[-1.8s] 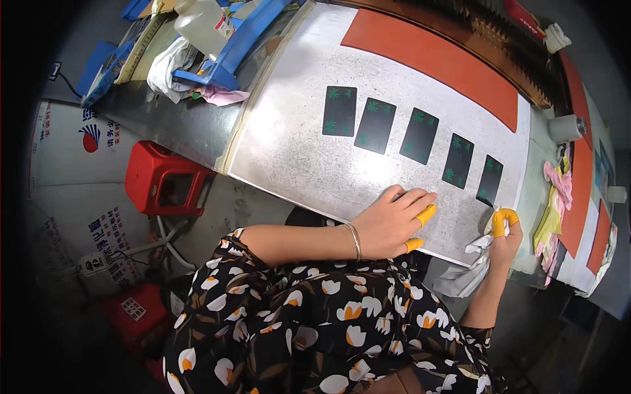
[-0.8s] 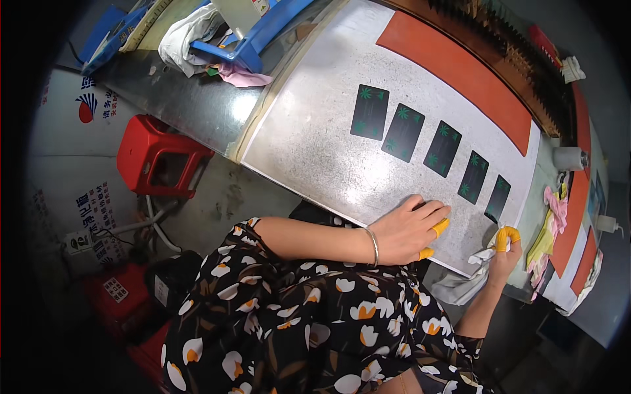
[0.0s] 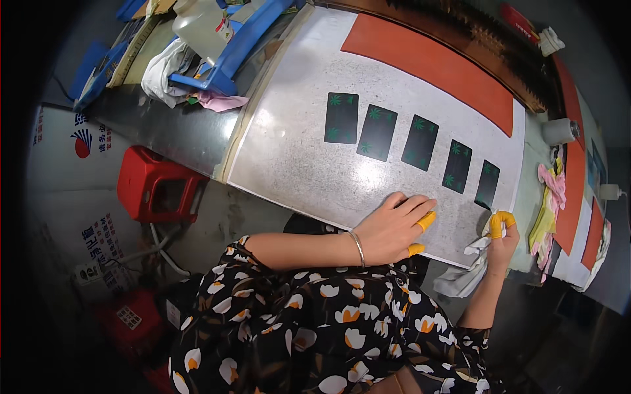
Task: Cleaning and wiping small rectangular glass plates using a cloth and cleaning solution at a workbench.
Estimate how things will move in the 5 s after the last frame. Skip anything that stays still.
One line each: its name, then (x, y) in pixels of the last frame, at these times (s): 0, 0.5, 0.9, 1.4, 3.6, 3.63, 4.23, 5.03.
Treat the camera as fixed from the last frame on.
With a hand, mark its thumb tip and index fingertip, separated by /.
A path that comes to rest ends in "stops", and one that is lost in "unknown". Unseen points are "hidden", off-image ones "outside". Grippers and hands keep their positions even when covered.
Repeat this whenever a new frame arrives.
dark glass plate with green print: (341, 118) (341, 118) (345, 117) (422, 64) hidden hidden hidden hidden
white cloth with round wiping pad: (469, 270) (469, 270) (471, 269) (468, 264) (476, 252) (476, 253) (471, 260) (477, 254)
left hand: (414, 249)/(425, 218) (336, 167)/(322, 104) (339, 149)/(343, 86) (416, 90)/(436, 28) (497, 67)/(508, 28) (496, 65)/(506, 27) (398, 172)/(424, 115) (403, 168)/(433, 120)
right hand: (493, 218)/(494, 217) (494, 220)/(495, 220) (494, 220)/(495, 220) (479, 222)/(481, 220) (484, 223)/(485, 223) (483, 223)/(485, 222) (483, 222)/(485, 222) (489, 217)/(489, 219)

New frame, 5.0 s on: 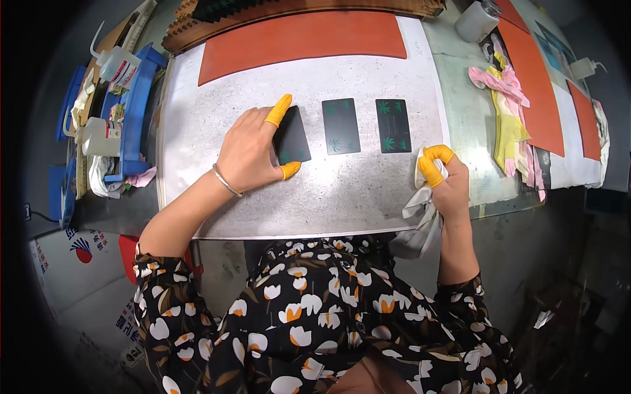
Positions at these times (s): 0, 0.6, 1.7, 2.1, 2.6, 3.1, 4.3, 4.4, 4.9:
dark glass plate with green print: (341, 126) (341, 126) (341, 126) (341, 126) (344, 133) (306, 27) hidden hidden hidden
white cloth with round wiping pad: (422, 210) (422, 210) (445, 185) (451, 187) (450, 195) (450, 202) (449, 200) (447, 198) (447, 191)
left hand: (289, 161)/(287, 100) outside (375, 213)/(384, 169) (370, 214)/(380, 172) (338, 160)/(336, 99) (303, 54)/outside (332, 7)/outside (344, 55)/outside (393, 162)/(392, 102)
right hand: (418, 163)/(421, 163) (418, 166)/(423, 165) (404, 126)/(407, 120) (432, 125)/(434, 121) (442, 127)/(442, 128) (458, 134)/(459, 133) (461, 132)/(460, 130) (457, 131)/(456, 129) (455, 123)/(456, 121)

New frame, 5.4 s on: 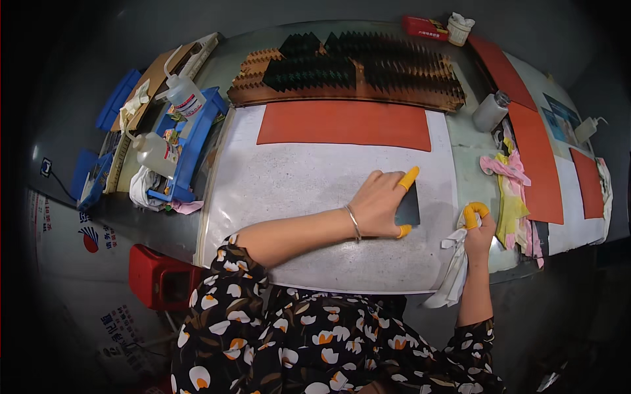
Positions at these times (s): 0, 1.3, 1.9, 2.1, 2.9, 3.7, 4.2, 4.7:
dark glass plate with green print: hidden hidden hidden hidden (352, 108) (403, 207) stops
left hand: (404, 226)/(411, 174) (362, 86)/(362, 62) (320, 85)/(325, 50) (336, 89)/(341, 49) (350, 126)/(357, 78) (348, 219)/(359, 181) (293, 221)/(305, 168) (265, 223)/(273, 170)

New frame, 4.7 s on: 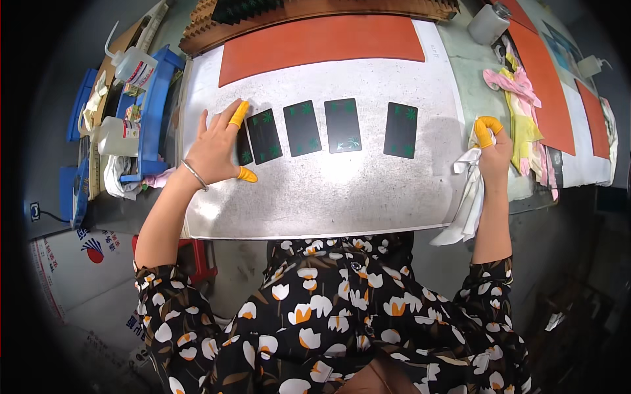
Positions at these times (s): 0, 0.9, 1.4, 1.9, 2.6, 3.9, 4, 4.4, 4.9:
white cloth with round wiping pad: (468, 195) (444, 174) (183, 100) (158, 100) (489, 201) (429, 201) (424, 203) (405, 185) (393, 188)
translucent squeeze bottle: (118, 137) (118, 137) (128, 129) (130, 128) (116, 138) stops
left hand: (245, 172)/(241, 110) (177, 141)/(157, 119) (141, 124)/(118, 130) (140, 129)/(123, 128) (157, 134)/(129, 124) (376, 225)/(387, 184) (372, 215)/(369, 171) (354, 211)/(340, 166) (344, 216)/(343, 172)
right hand: (477, 126)/(475, 123) (421, 64)/(409, 67) (128, 67)/(122, 75) (109, 78)/(104, 88) (482, 117)/(477, 111) (404, 143)/(410, 136) (401, 153)/(409, 148) (364, 125)/(375, 119) (353, 121)/(361, 115)

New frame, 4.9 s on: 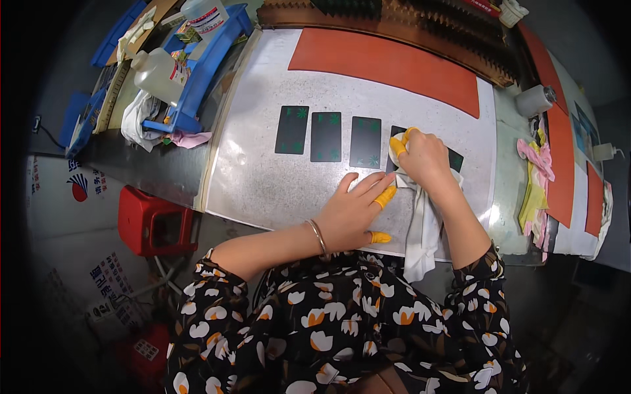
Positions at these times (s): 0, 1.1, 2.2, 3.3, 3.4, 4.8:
white cloth with round wiping pad: (421, 219) (396, 210) (368, 205) (334, 220) (335, 223) (469, 270)
left hand: (373, 234)/(385, 193) (355, 227)/(358, 185) (315, 214)/(316, 174) (263, 186)/(260, 161) (261, 181)/(255, 155) (406, 187)/(420, 125)
right hand: (403, 149)/(410, 146) (368, 142)/(376, 138) (318, 141)/(325, 135) (280, 156)/(282, 152) (280, 162)/(283, 158) (493, 224)/(489, 224)

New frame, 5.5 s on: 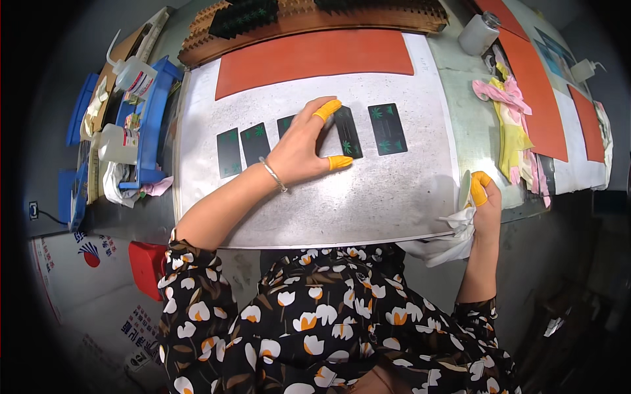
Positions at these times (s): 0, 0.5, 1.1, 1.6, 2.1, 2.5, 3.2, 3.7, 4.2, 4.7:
dark glass plate with green print: (286, 128) (308, 151) (302, 138) stops
dark glass plate with green print: (255, 145) (255, 145) (265, 148) (269, 143) (260, 141) stops
white cloth with round wiping pad: (456, 231) (460, 233) (460, 236) (457, 237) (459, 236) (455, 234) (452, 194) (451, 188) (454, 191) (456, 191)
left hand: (345, 167)/(338, 103) (307, 173)/(309, 117) (276, 173)/(264, 113) (267, 165)/(263, 114) (237, 180)/(229, 126) (220, 182)/(211, 133) (378, 215)/(378, 177) (381, 210)/(382, 167) (375, 179)/(371, 143) (376, 181)/(371, 143)
right hand: (472, 180)/(468, 179) (477, 180)/(473, 176) (476, 181)/(471, 177) (478, 180)/(473, 177) (476, 180)/(472, 177) (475, 177)/(471, 176) (409, 129)/(411, 121) (401, 125)/(403, 121) (406, 127)/(401, 123) (405, 134)/(401, 130)

